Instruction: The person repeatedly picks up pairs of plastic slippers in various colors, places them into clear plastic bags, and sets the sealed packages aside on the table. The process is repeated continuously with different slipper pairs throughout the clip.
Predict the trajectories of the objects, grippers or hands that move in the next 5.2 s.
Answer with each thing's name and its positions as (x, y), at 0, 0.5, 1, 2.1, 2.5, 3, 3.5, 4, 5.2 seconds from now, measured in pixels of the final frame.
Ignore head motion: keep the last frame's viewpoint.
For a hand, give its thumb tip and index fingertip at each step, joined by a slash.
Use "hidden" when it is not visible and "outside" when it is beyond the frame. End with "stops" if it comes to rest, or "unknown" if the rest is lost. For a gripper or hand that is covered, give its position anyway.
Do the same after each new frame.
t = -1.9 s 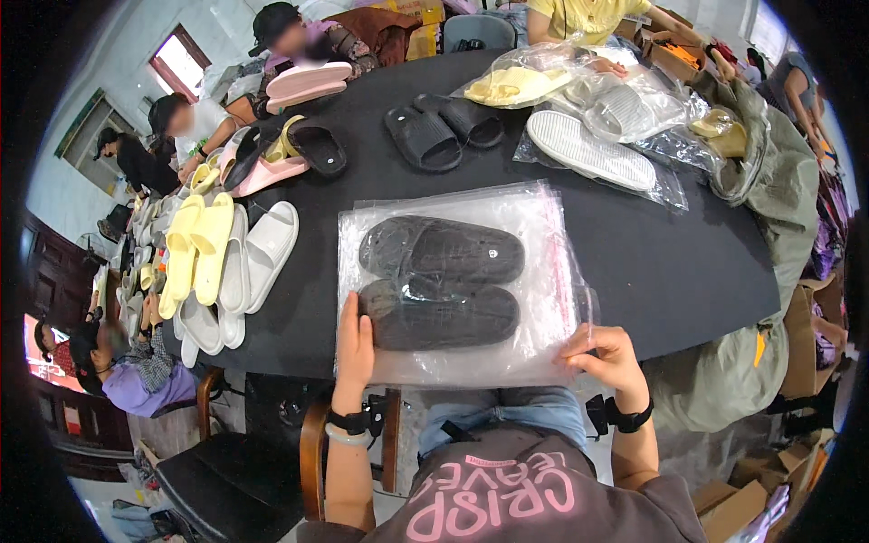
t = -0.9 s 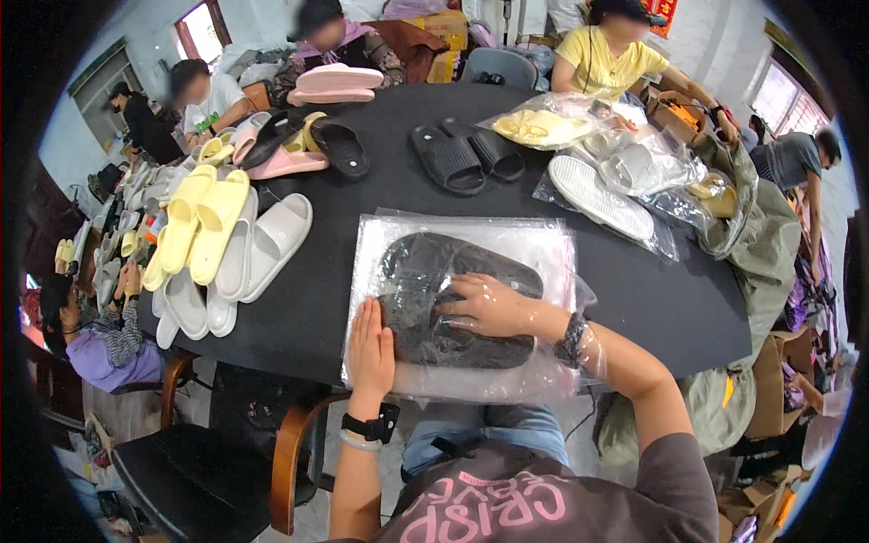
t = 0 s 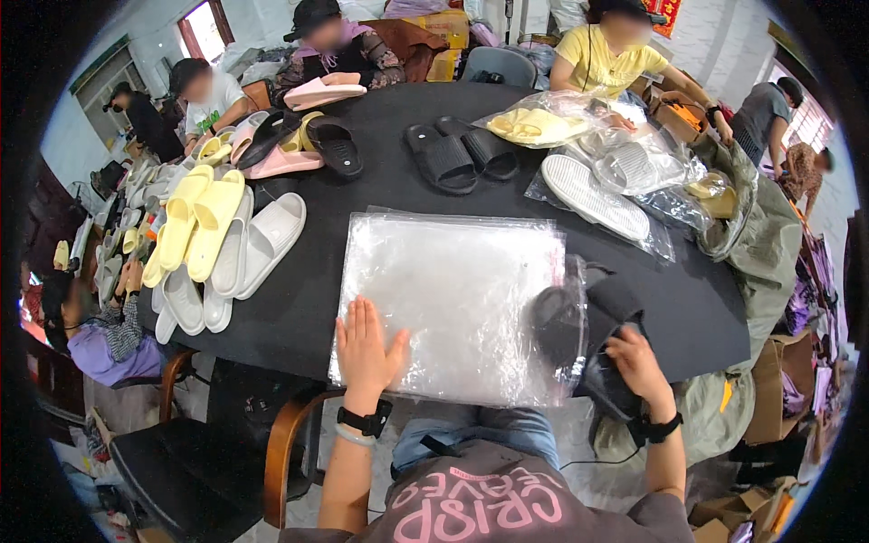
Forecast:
pair of black slippers: (592, 333) (518, 271) (355, 137) (398, 103) stops
pair of yellow slippers: hidden hidden hidden (594, 162) (594, 162) (594, 162) (594, 162) (579, 173) (492, 275)
clear plastic bag: hidden hidden hidden (593, 167) (593, 167) (593, 167) (593, 167) (584, 175) (470, 273)
left hand: (402, 334)/(365, 303) (401, 329)/(375, 301) (400, 330)/(374, 302) (379, 318)/(363, 277) (390, 271)/(377, 242) (330, 307)/(317, 292) (355, 335)/(329, 299) (407, 342)/(392, 306) (421, 343)/(400, 306)
right hand: (612, 353)/(609, 344) (557, 296)/(567, 298) (382, 155)/(376, 124) (512, 377)/(517, 334) (507, 379)/(510, 337) (575, 334)/(593, 306) (584, 287)/(607, 251) (568, 214)/(564, 201) (530, 264)/(532, 216)

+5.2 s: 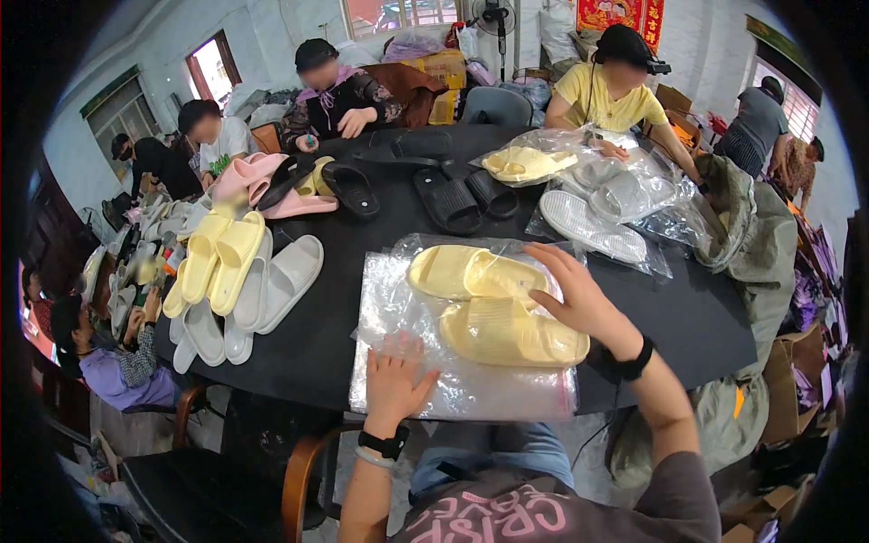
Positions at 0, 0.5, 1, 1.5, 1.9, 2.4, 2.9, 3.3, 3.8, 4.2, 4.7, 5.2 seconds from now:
pair of yellow slippers: (497, 304) (499, 304) (491, 316) (473, 317) (455, 318) (587, 321) (535, 344) (523, 352) (523, 355) (526, 353) (517, 351) (467, 347)
clear plastic bag: (478, 304) (484, 318) (477, 333) (459, 334) (445, 334) (450, 336) (448, 319) (448, 319) (436, 328) (439, 329) (455, 337) (455, 337)
left hand: (435, 374)/(414, 340) (349, 341)/(342, 324) (353, 387)/(353, 369) (399, 361)/(380, 335) (403, 363)/(384, 334) (421, 370)/(387, 336) (426, 394)/(399, 355) (387, 369)/(376, 337) (376, 258)/(374, 274) (381, 284)/(369, 259) (422, 371)/(402, 336) (403, 367)/(393, 338)
right hand: (532, 294)/(530, 250) (575, 344)/(573, 332) (599, 359)/(582, 368) (516, 329)/(501, 297) (475, 327)/(459, 304) (610, 332)/(600, 312) (563, 378)/(556, 360) (526, 368)/(519, 351) (521, 367)/(515, 350) (523, 366)/(518, 348) (533, 361)/(526, 342) (498, 360)/(494, 325)

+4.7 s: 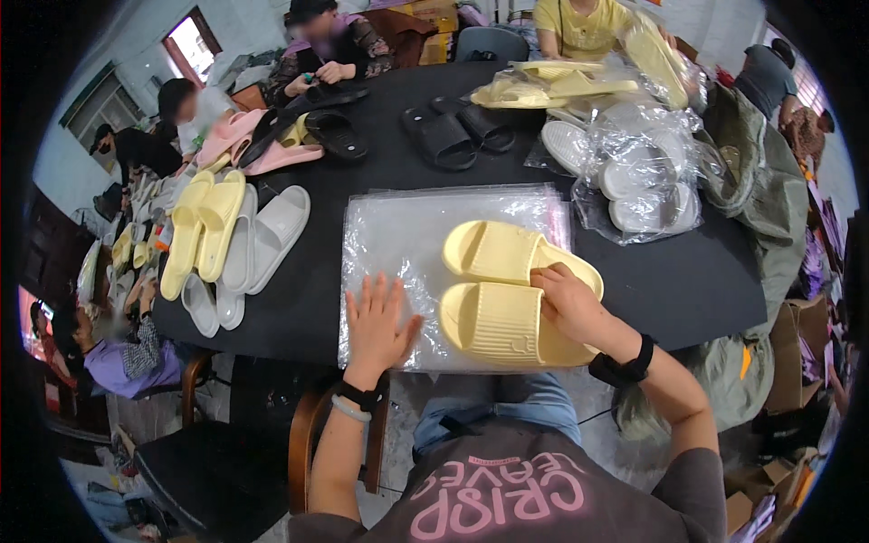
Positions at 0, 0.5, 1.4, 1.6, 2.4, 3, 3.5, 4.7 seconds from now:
pair of yellow slippers: (517, 293) (461, 289) (461, 278) (425, 268) (266, 235) (225, 244) (209, 246) (212, 249)
left hand: (418, 318)/(395, 281) (398, 314)/(386, 283) (456, 295)/(433, 271) (405, 290)/(388, 270) (306, 266)/(280, 242) (266, 265)/(240, 245) (244, 268)/(221, 247) (355, 314)/(334, 287)
right hand: (536, 304)/(528, 283) (497, 303)/(491, 264) (526, 329)/(524, 289) (527, 327)/(525, 291) (529, 327)/(523, 296) (532, 328)/(526, 301) (539, 330)/(531, 302) (522, 320)/(544, 276)

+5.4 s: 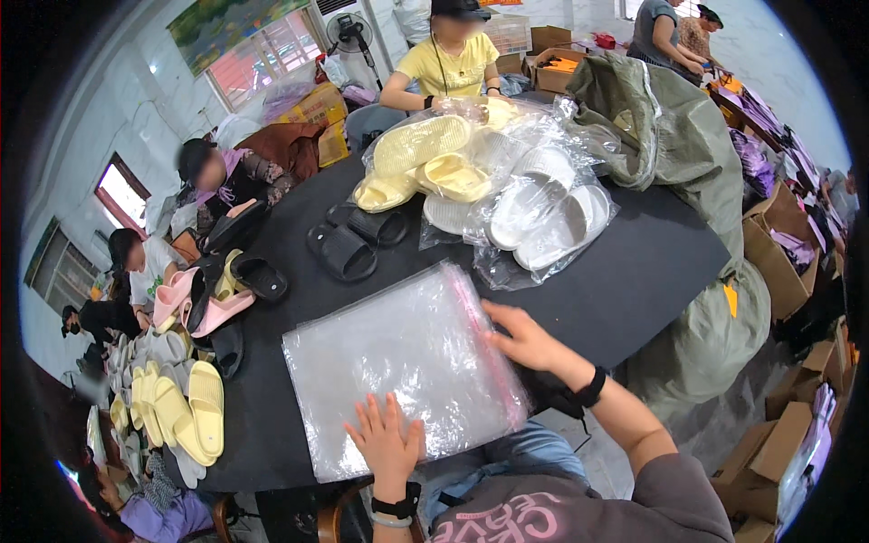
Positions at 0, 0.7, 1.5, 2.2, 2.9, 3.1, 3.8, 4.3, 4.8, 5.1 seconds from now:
pair of light grey slippers: (550, 214) (563, 200) (394, 345) (385, 370) stops
clear plastic bag: (543, 220) (558, 207) (391, 354) (390, 381) (374, 395) (378, 392) (386, 385) (389, 386) (383, 390) (395, 384)
left hand: (416, 424)/(386, 398) (420, 419)/(390, 394) (426, 419)/(396, 395) (430, 430)/(411, 410) (328, 450)/(307, 431) (343, 438)/(328, 420) (355, 443)/(327, 426) (351, 437)/(322, 416) (359, 424)/(333, 405) unknown
right hand: (483, 336)/(482, 304) (573, 195)/(558, 193) (522, 256)/(488, 263) (462, 427)/(438, 407) (488, 434)/(467, 436) (479, 400)/(457, 416) (473, 259)/(471, 259) (448, 339)/(458, 340) (447, 308)/(461, 325) (455, 272)/(469, 284)

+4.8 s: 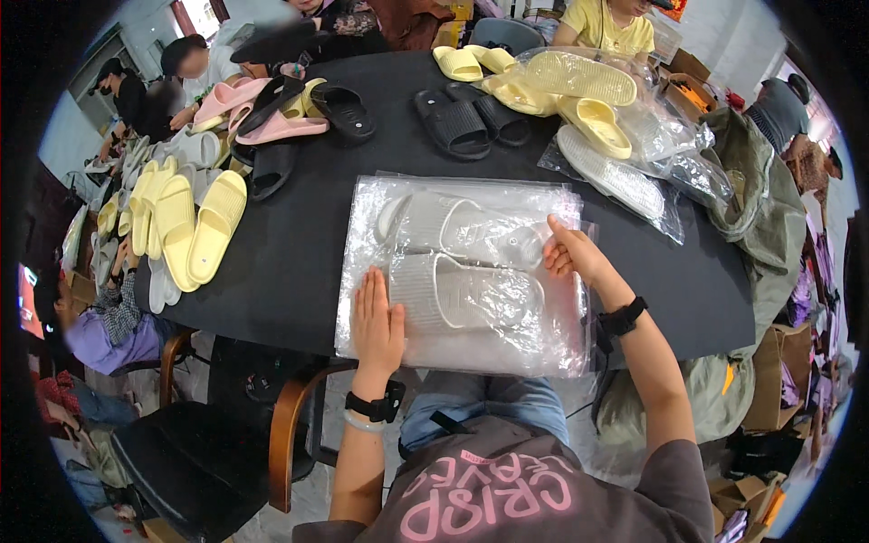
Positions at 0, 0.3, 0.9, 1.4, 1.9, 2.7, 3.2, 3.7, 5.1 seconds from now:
pair of light grey slippers: (462, 261) (462, 261) (460, 263) (495, 271) (643, 276) (499, 287) (534, 285) (518, 287) (247, 221)
clear plastic bag: (472, 277) (470, 277) (476, 277) (485, 275) (489, 272) (501, 272) stops
right hand: (545, 230)/(547, 253) (576, 202)/(585, 220) (490, 295)/(467, 282) (509, 291)/(498, 282) (665, 292)/(658, 282) (483, 298)/(486, 283) (551, 328)/(563, 291) (564, 327)/(569, 292) (531, 336)/(542, 303)

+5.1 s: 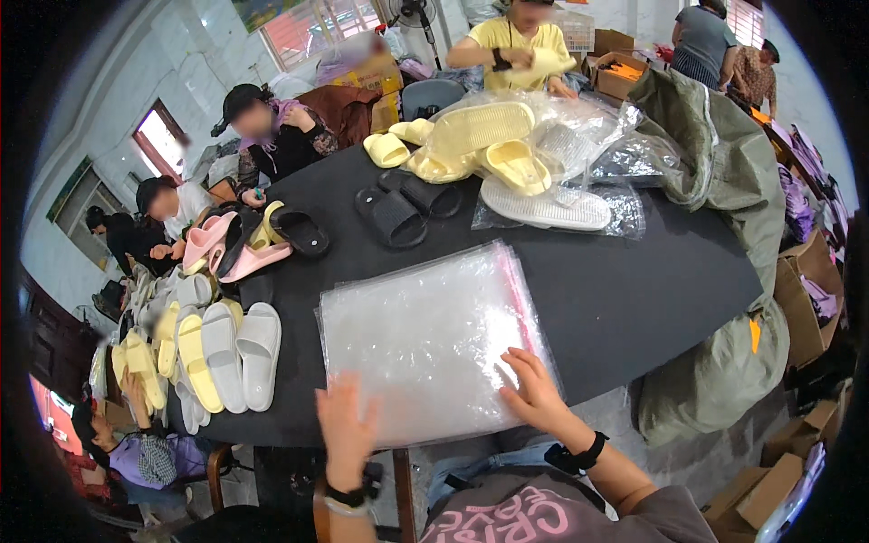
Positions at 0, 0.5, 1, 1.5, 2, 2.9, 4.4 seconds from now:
pair of yellow slippers: (492, 143) (492, 143) (489, 136) (434, 198) (421, 343) (403, 366) (556, 320)
clear plastic bag: (492, 143) (492, 143) (494, 129) (436, 179) (436, 352) stops
left hand: (373, 403)/(354, 374) (449, 399)/(424, 369) (458, 391)/(434, 361) (454, 396)/(428, 366) (456, 401)/(435, 374) (443, 415)/(430, 394) (413, 413)/(376, 381)
right hand: (504, 390)/(506, 358) (534, 215)/(564, 157) (505, 88)/(497, 92) (437, 81)/(404, 89) (538, 415)/(500, 411) (415, 396)/(385, 380) (573, 339)/(556, 323)

